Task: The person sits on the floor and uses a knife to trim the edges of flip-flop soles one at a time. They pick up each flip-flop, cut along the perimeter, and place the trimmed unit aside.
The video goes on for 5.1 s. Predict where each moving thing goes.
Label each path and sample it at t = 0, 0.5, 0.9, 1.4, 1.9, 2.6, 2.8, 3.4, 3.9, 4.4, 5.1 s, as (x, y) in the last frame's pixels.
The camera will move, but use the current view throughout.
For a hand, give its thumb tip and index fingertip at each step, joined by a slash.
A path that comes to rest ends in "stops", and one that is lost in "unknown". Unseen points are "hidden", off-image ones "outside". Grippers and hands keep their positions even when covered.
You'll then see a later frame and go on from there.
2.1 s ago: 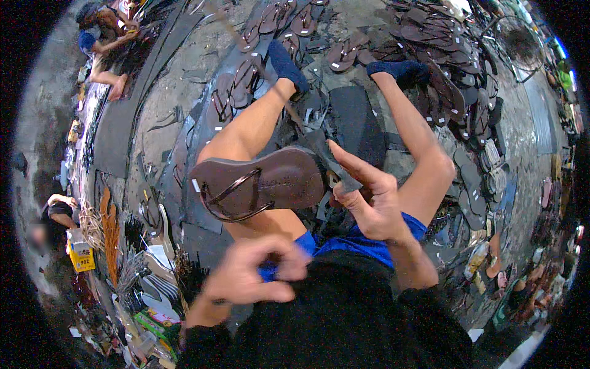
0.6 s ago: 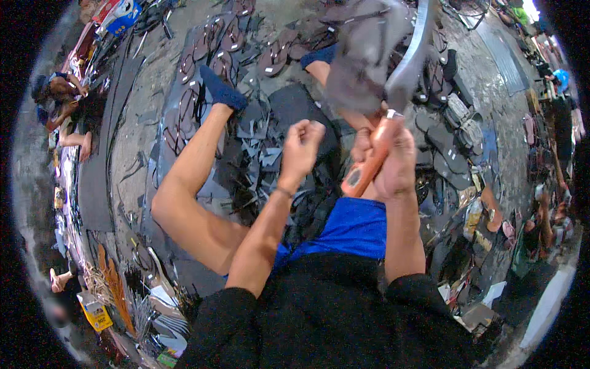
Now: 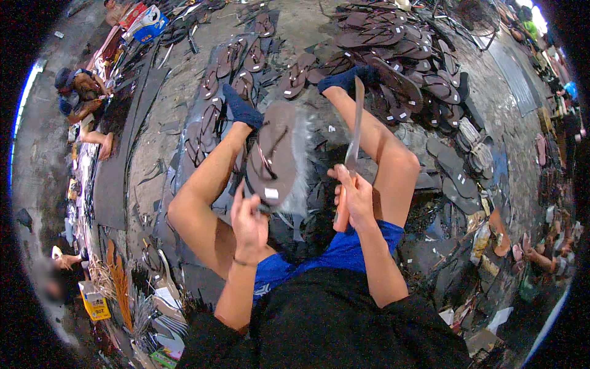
long knife with orange handle: (351, 157) (271, 198) (294, 217) (323, 239) (254, 222) (226, 211) (207, 170) (251, 213) (250, 244) (218, 232) (243, 185)
brown flip-flop: (277, 155) (293, 252) (287, 215) (243, 198) (244, 228) (231, 236) (235, 236) (214, 261) (226, 274) (237, 263) (224, 207)
left hand: (256, 198)/(251, 178) (284, 220)/(284, 213) (286, 234)/(293, 225) (243, 212)/(247, 201) (249, 248)/(255, 239) (230, 255)/(246, 244) (238, 258)/(251, 247) (186, 221)/(195, 214) (216, 241)/(221, 233) (247, 245)/(247, 234) (219, 206)/(238, 191)
right hand: (340, 169)/(336, 172) (296, 228)/(305, 213) (332, 175)/(334, 159) (355, 275)/(358, 260) (306, 258)/(306, 244) (276, 243)/(274, 227) (257, 207)/(254, 202) (294, 248)/(290, 229) (303, 257)/(298, 239) (267, 232)/(259, 222) (287, 228)/(287, 200)

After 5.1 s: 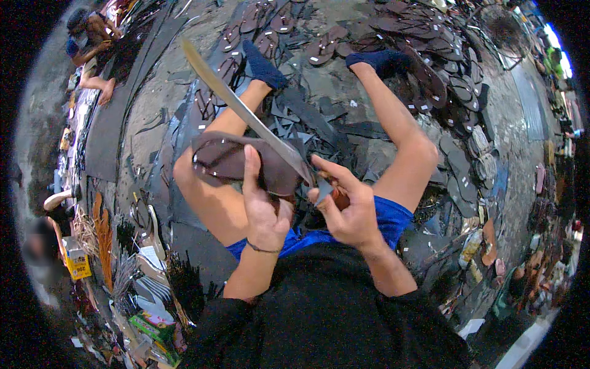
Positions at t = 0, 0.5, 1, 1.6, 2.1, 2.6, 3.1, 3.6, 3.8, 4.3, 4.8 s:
long knife with orange handle: (272, 140) (294, 213) (274, 205) (280, 205) (258, 175) (232, 148) (334, 91) (333, 199) (321, 201) (282, 178) (453, 108)
brown flip-flop: (244, 161) (252, 197) (253, 202) (237, 218) (255, 231) (255, 233) (223, 148) (255, 158) (253, 170) (250, 194) (417, 59)
left hand: (241, 160)/(264, 147) (258, 208)/(275, 203) (260, 210)/(273, 209) (202, 165)/(208, 156) (247, 197)/(248, 183) (245, 197)/(243, 189) (187, 155)/(201, 141) (273, 167)/(278, 160) (268, 184)/(276, 179) (275, 220)/(276, 206) (203, 184)/(213, 170)
right hand: (313, 194)/(317, 164) (331, 254)/(334, 238) (312, 240)/(315, 225) (329, 240)/(331, 220) (322, 220)/(323, 203) (300, 195)/(301, 182) (363, 145)/(354, 133) (352, 242)/(357, 226) (349, 246)/(353, 230) (308, 211)/(312, 200) (435, 121)/(421, 114)

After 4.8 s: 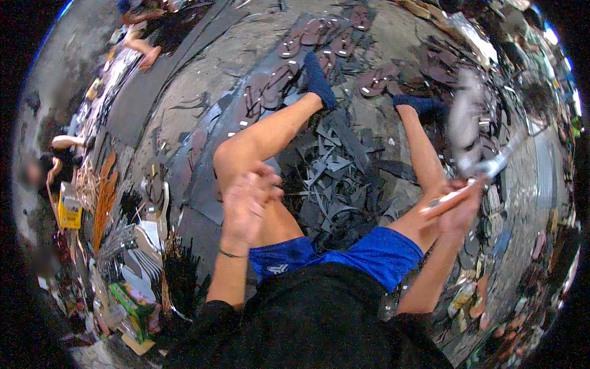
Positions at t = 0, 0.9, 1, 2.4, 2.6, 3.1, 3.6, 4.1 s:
long knife with orange handle: (489, 171) (380, 149) (390, 147) (383, 136) (378, 129) stops
rubber strip with four flip-flops: (334, 60) (334, 60) (334, 60) (334, 60) (334, 60) (317, 78) (309, 69) (311, 87)
wide rubber strip with flip-flops: (265, 92) (249, 99) (266, 97) (261, 99) (255, 96) (259, 88) stops
left hand: (247, 178)/(260, 167) (211, 207)/(207, 213) (210, 204)/(212, 209) (226, 278)/(221, 267) (226, 257)/(221, 247) (259, 164)/(251, 170) (251, 157)/(253, 156) (271, 165)/(274, 168)
right hand: (468, 177)/(457, 168) (380, 159)/(377, 157) (380, 154)/(378, 153) (373, 155)/(384, 147) (348, 140)/(354, 131) (314, 105)/(322, 113) (307, 65)/(305, 64) (320, 101)/(333, 106)

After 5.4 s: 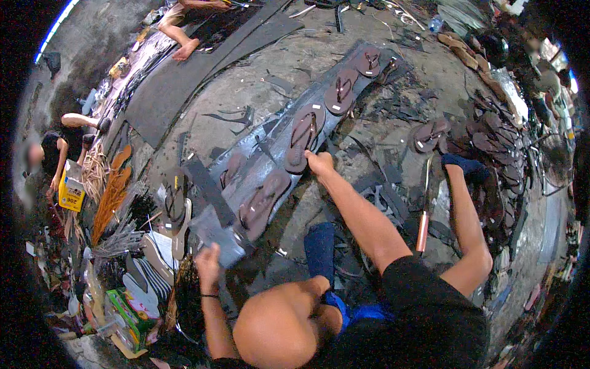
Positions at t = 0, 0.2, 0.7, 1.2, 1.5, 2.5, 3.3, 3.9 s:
long knife with orange handle: (426, 203) (426, 203) (426, 203) (426, 203) (426, 203) (363, 113) (372, 123) (528, 203)
rubber strip with four flip-flops: (295, 143) (288, 148) (263, 134) (305, 102) (341, 93) (298, 144) (266, 164) (430, 142)
wide rubber strip with flip-flops: hidden hidden (297, 126) (345, 102) (388, 113) (412, 122) stops
left hand: (213, 248)/(213, 261) (227, 250)/(222, 255) (190, 206)/(184, 209) (221, 184)/(216, 180) (278, 150)/(269, 149) (137, 218)/(141, 210) (102, 257)/(109, 247) (286, 131)/(294, 137)
right hand: (301, 149)/(314, 151) (324, 124)/(340, 129) (322, 100)/(324, 108) (356, 89)/(367, 98) (428, 139)/(430, 147) (343, 108)/(344, 116) (336, 121)/(345, 121) (536, 189)/(536, 193)

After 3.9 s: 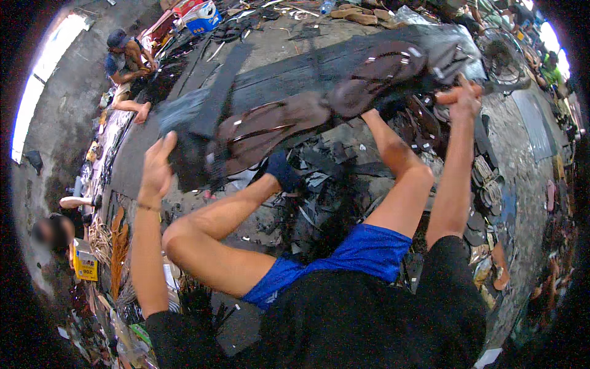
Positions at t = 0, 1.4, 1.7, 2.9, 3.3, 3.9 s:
long knife with orange handle: (456, 94) (339, 189) (321, 194) hidden (253, 156) (376, 186)
rubber strip with four flip-flops: (323, 97) (383, 151) (384, 147) (371, 156) (374, 147) (383, 139)
left hand: (178, 133)/(187, 135) (293, 173)/(301, 184) (300, 160)/(304, 172) (214, 174)/(225, 186) (190, 170)/(215, 171) (340, 155)/(343, 161)
right hand: (457, 77)/(465, 82) (338, 214)/(344, 209) (326, 227)/(331, 227) (269, 187)/(261, 177) (250, 172)/(258, 177) (365, 205)/(370, 208)

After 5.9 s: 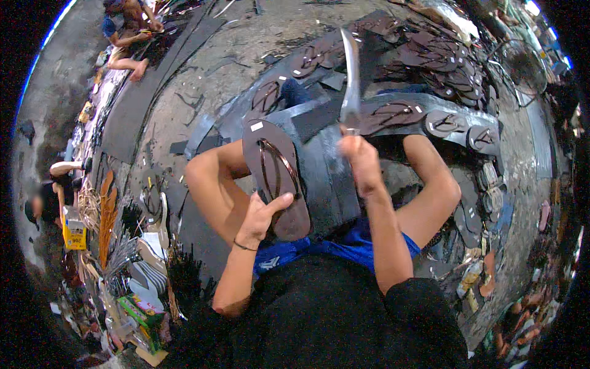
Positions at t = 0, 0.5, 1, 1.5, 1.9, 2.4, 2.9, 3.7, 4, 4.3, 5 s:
long knife with orange handle: (350, 106) (363, 142) (358, 138) (338, 215) (311, 214) (277, 187) (241, 128) (296, 175) (276, 240) (269, 217) (340, 114)
brown flip-flop: (277, 180) (272, 191) (261, 147) (265, 157) (264, 183) (258, 186) (256, 193) (247, 210) (234, 237) (252, 247) (225, 192)
left hand: (291, 196)/(288, 181) (298, 229)/(294, 213) (301, 162)/(304, 161) (276, 165)/(285, 157) (275, 196)/(286, 192) (270, 208)/(279, 201) (261, 218)/(273, 211) (211, 165)/(219, 159) (206, 185)/(214, 180) (232, 210)/(226, 189) (214, 183)/(222, 162)
right hand: (339, 141)/(337, 139) (358, 158)/(351, 164) (344, 168)/(348, 160) (360, 252)/(367, 238) (346, 249)/(349, 234) (314, 222)/(317, 213) (286, 175)/(287, 162) (320, 223)/(325, 210) (325, 271)/(324, 256) (318, 248)/(320, 230) (360, 153)/(352, 145)

